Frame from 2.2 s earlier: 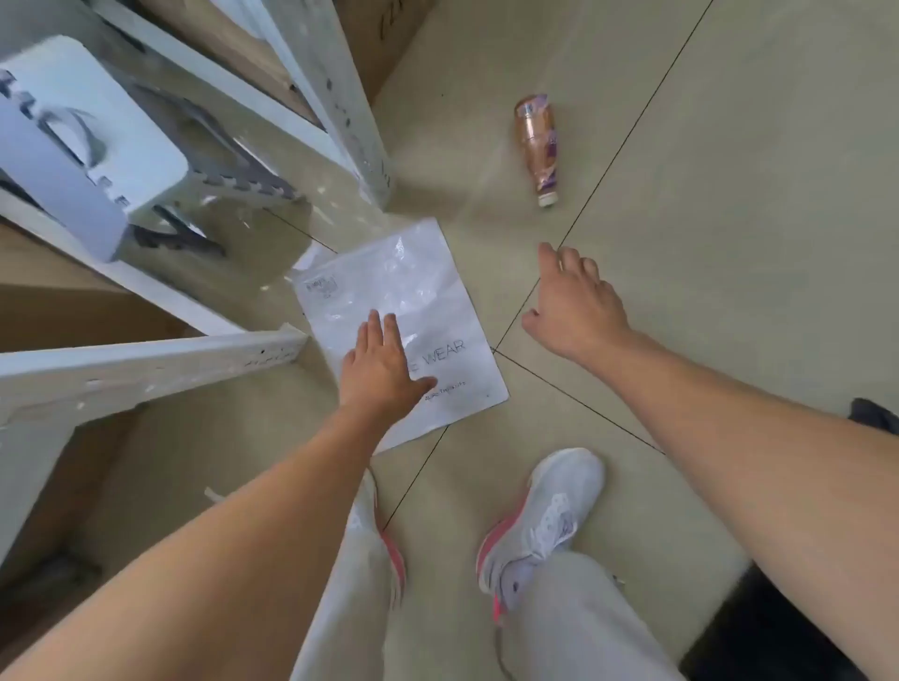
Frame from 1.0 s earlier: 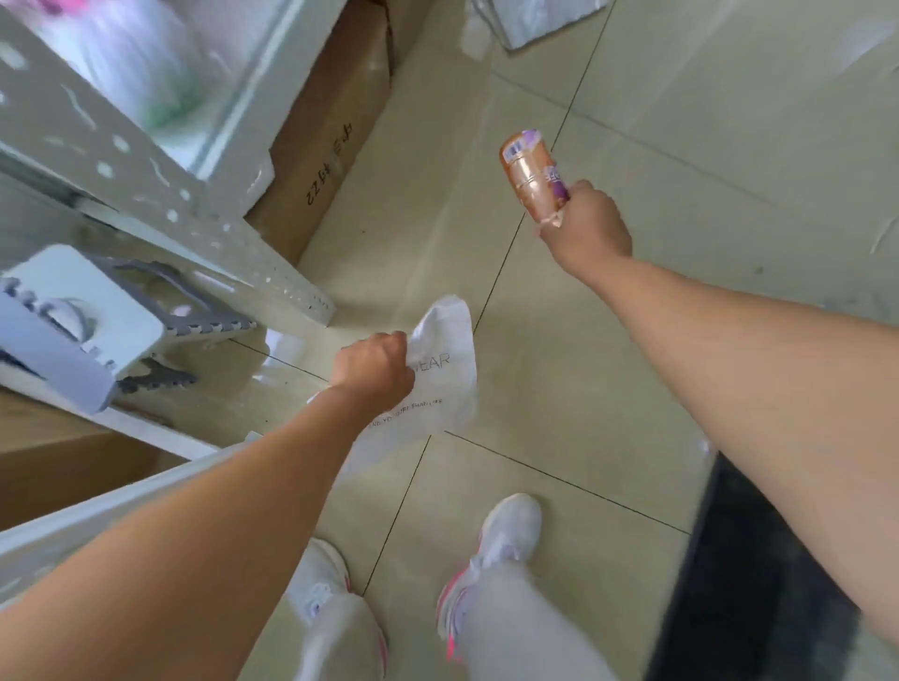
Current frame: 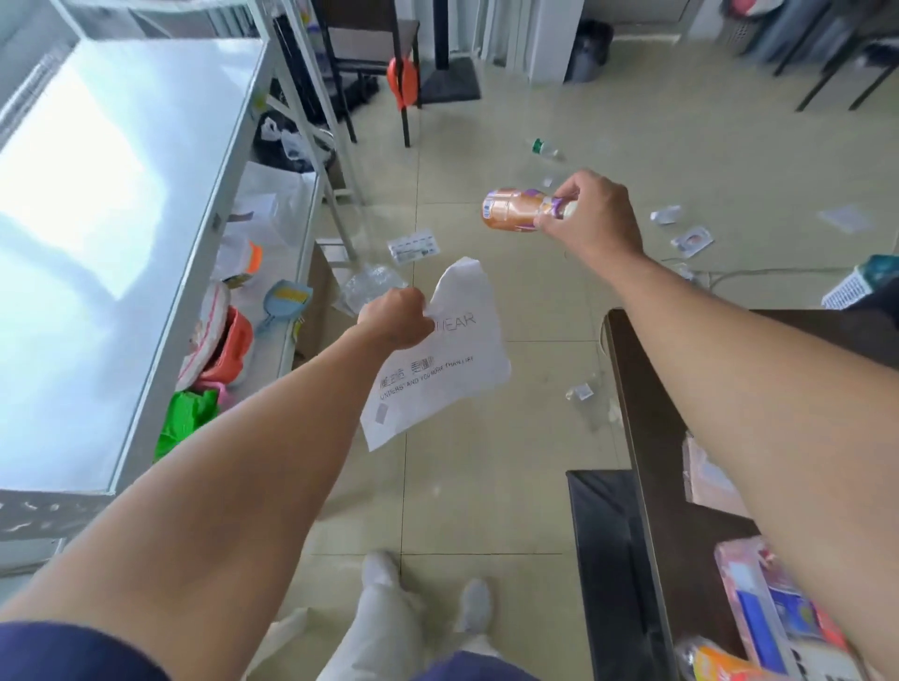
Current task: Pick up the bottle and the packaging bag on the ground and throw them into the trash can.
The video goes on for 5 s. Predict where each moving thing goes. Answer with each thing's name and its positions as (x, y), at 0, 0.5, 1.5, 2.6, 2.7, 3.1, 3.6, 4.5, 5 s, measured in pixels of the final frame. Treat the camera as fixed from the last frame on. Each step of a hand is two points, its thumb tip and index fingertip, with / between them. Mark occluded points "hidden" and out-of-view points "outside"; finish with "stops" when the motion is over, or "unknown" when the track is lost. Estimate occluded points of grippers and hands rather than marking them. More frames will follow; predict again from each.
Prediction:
orange drink bottle: (525, 211) (528, 88) outside outside outside outside outside outside hidden
large white Leisure Wear bag: (438, 351) (450, 224) (558, 37) outside outside outside outside outside (624, 3)
left hand: (424, 317)/(419, 307) (442, 191)/(436, 186) (557, 12)/(551, 13) outside outside outside outside outside/(623, 0) outside/(618, 1)
right hand: (542, 218)/(557, 202) (545, 98)/(556, 92) outside outside outside outside outside outside outside/(615, 2)

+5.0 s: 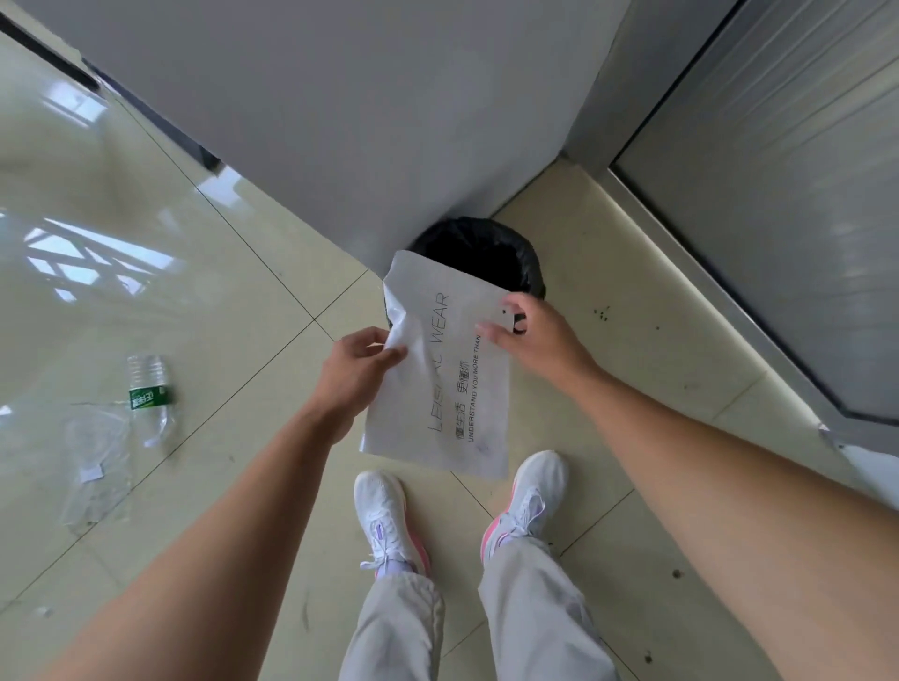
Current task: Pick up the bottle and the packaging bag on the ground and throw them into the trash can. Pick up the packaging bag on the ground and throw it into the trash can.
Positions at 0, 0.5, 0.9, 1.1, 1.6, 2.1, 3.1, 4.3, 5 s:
large white Leisure Wear bag: (442, 365) (463, 321) (465, 287) (461, 286) (440, 306) hidden hidden hidden hidden
left hand: (404, 348)/(405, 350) (432, 283)/(433, 286) (425, 297)/(417, 277) (421, 300)/(414, 280) (395, 333)/(389, 300) outside unknown
right hand: (479, 328)/(502, 300) (479, 334)/(490, 322) (507, 293)/(510, 291) (494, 283)/(484, 275) (458, 302)/(465, 278) outside unknown

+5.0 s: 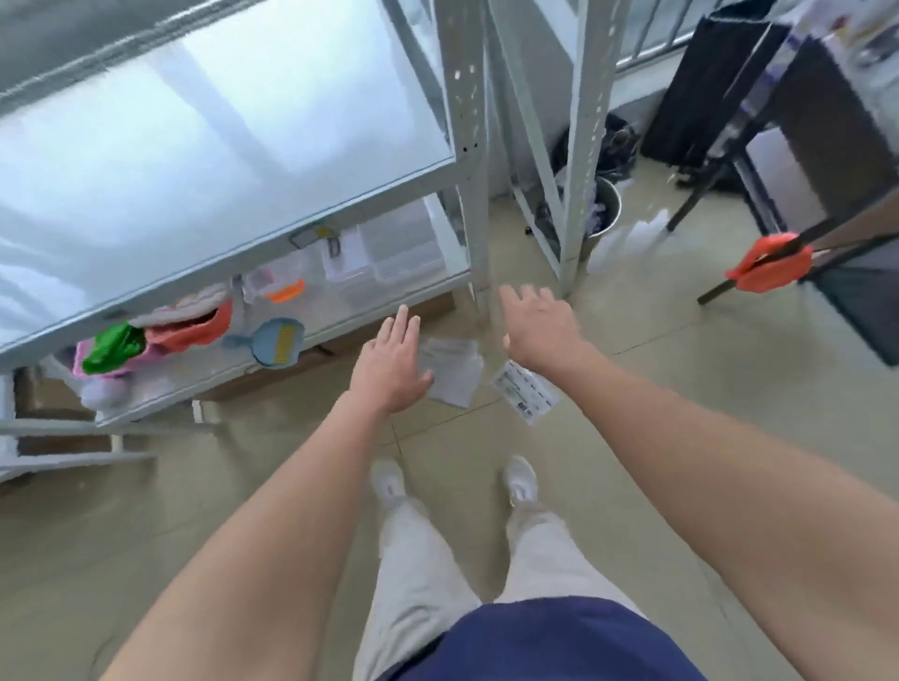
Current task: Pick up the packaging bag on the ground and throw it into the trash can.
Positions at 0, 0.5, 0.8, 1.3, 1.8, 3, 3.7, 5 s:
translucent white pouch: (452, 371) (452, 371) (452, 371) (441, 362) (439, 363) (597, 363) outside outside
white pouch with black print: (525, 392) (525, 392) (525, 392) (528, 386) (528, 387) (639, 436) outside outside
left hand: (433, 371)/(412, 313) (452, 363)/(446, 339) (456, 388)/(446, 366) (452, 386)/(425, 364) (436, 383)/(427, 367) (541, 380)/(552, 370) outside outside
right hand: (509, 336)/(511, 298) (531, 378)/(544, 362) (514, 393)/(525, 381) (503, 384)/(532, 378) (503, 389)/(527, 378) (643, 442)/(652, 438) outside outside

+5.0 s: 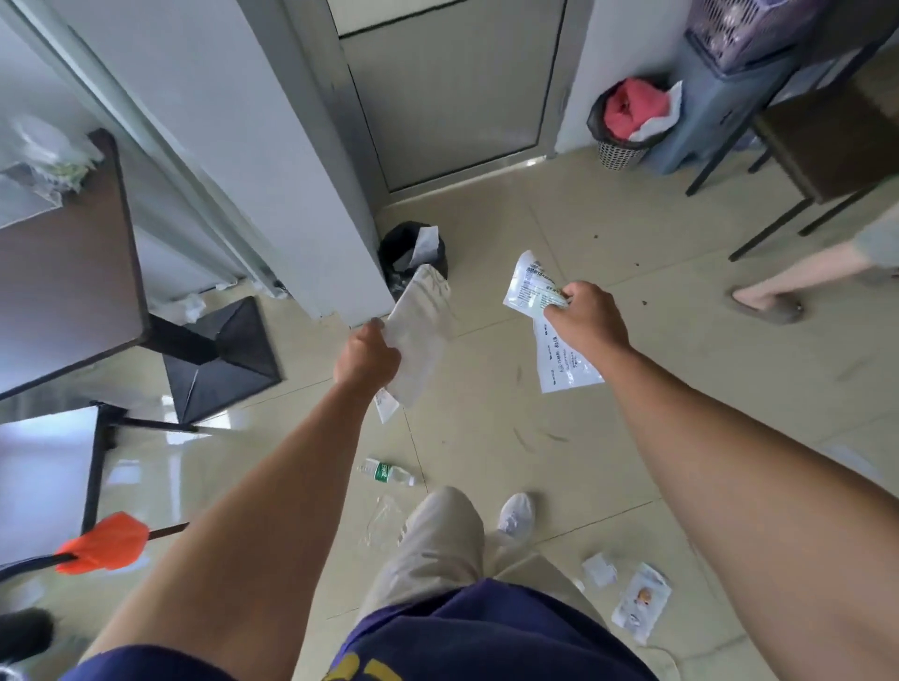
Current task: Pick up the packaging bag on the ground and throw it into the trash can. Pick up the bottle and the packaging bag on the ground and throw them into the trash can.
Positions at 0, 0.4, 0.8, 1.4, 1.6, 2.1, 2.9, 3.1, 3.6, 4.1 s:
translucent white pouch: (414, 334) (408, 239) (408, 155) (430, 209) (429, 225) (429, 242) stops
white pouch with black print: (548, 323) (493, 174) (447, 104) (441, 173) (446, 195) (429, 214) (420, 247) (422, 249) (420, 206) hidden
left hand: (384, 350)/(383, 325) (387, 253)/(385, 253) (400, 176)/(399, 186) (426, 228)/(427, 234) (421, 243)/(422, 246) (421, 257)/(423, 254) (413, 248)/(412, 263) (411, 249)/(411, 267) (411, 220)/(397, 242) (466, 174)/(455, 213)
right hand: (559, 311)/(561, 313) (499, 158)/(501, 161) (449, 86)/(448, 88) (440, 161)/(435, 165) (444, 185)/(438, 189) (425, 208)/(425, 211) (406, 245)/(407, 251) (408, 251)/(412, 254) (405, 201)/(396, 211) (411, 117)/(380, 139)

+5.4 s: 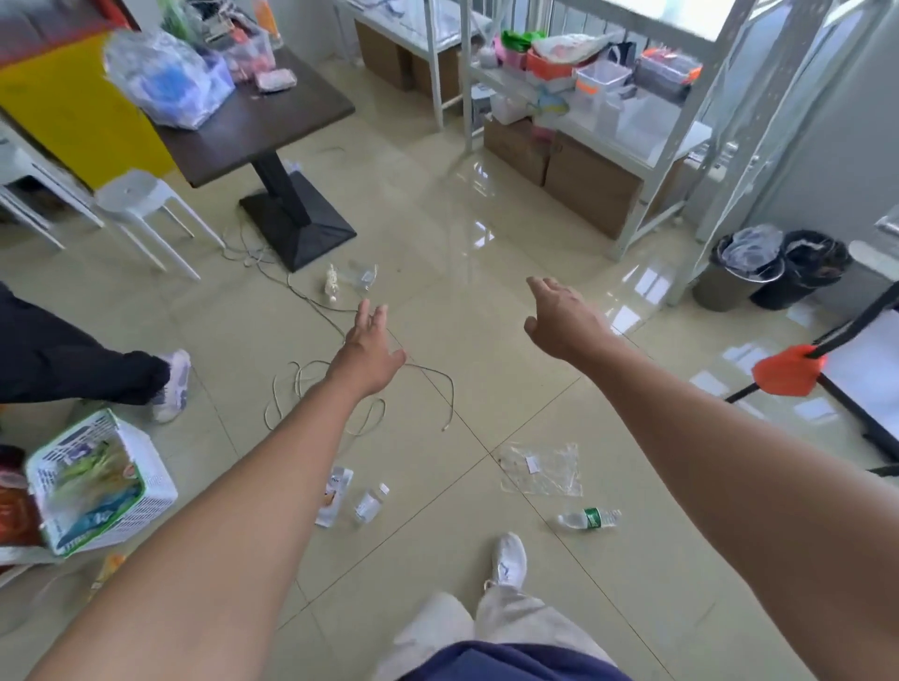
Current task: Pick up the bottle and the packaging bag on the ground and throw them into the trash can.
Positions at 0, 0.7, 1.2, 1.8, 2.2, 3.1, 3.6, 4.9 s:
clear bottle with yellow label: (332, 282) (332, 282) (332, 282) (332, 282) (332, 282) (332, 282) (332, 282) (360, 247)
clear plastic wrapper with white sticker: (364, 278) (364, 278) (364, 278) (364, 278) (364, 278) (364, 278) (364, 278) (318, 233)
left hand: (403, 349)/(379, 303) (368, 158)/(355, 131) (372, 87)/(357, 67) (343, 84)/(319, 76) (364, 96)/(335, 96) (348, 233)/(325, 234) (376, 291)/(363, 295) (370, 242)/(373, 258)
right hand: (540, 317)/(538, 285) (423, 80)/(424, 60) (433, 20)/(429, 9) (357, 26)/(342, 23) (356, 47)/(339, 52) (346, 191)/(331, 195) (372, 264)/(361, 264) (314, 215)/(309, 221)

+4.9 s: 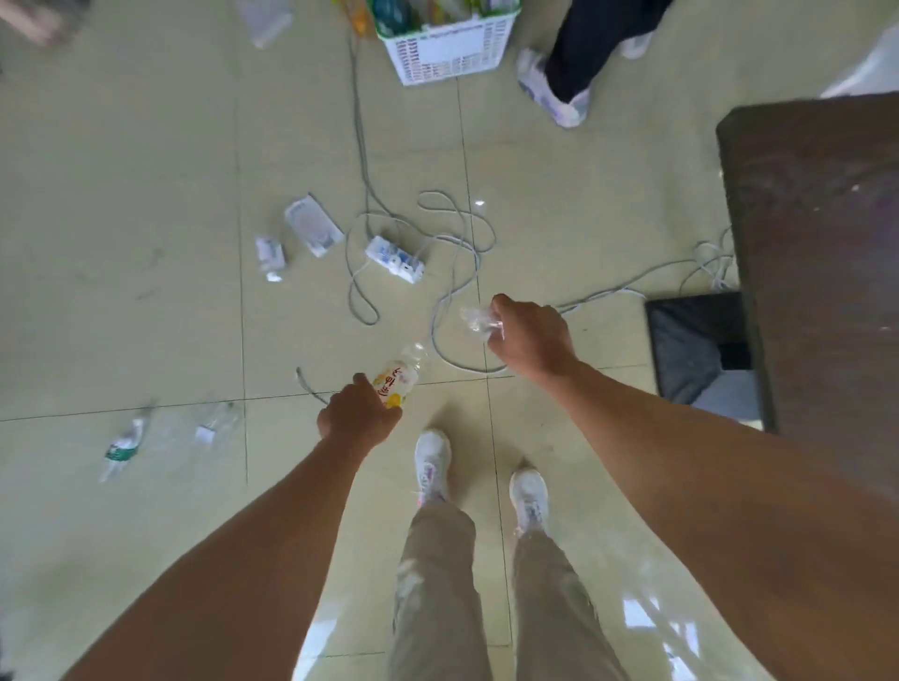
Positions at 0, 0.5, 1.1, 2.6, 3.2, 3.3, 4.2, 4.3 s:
clear bottle with yellow label: (395, 381) (37, 607) outside outside outside outside outside outside
clear plastic wrapper with white sticker: (480, 322) (92, 339) outside outside outside outside outside outside
left hand: (397, 403)/(364, 391) (111, 580)/(31, 566) outside outside outside outside outside outside
right hand: (502, 329)/(500, 314) (134, 309)/(116, 281) outside outside outside outside outside outside

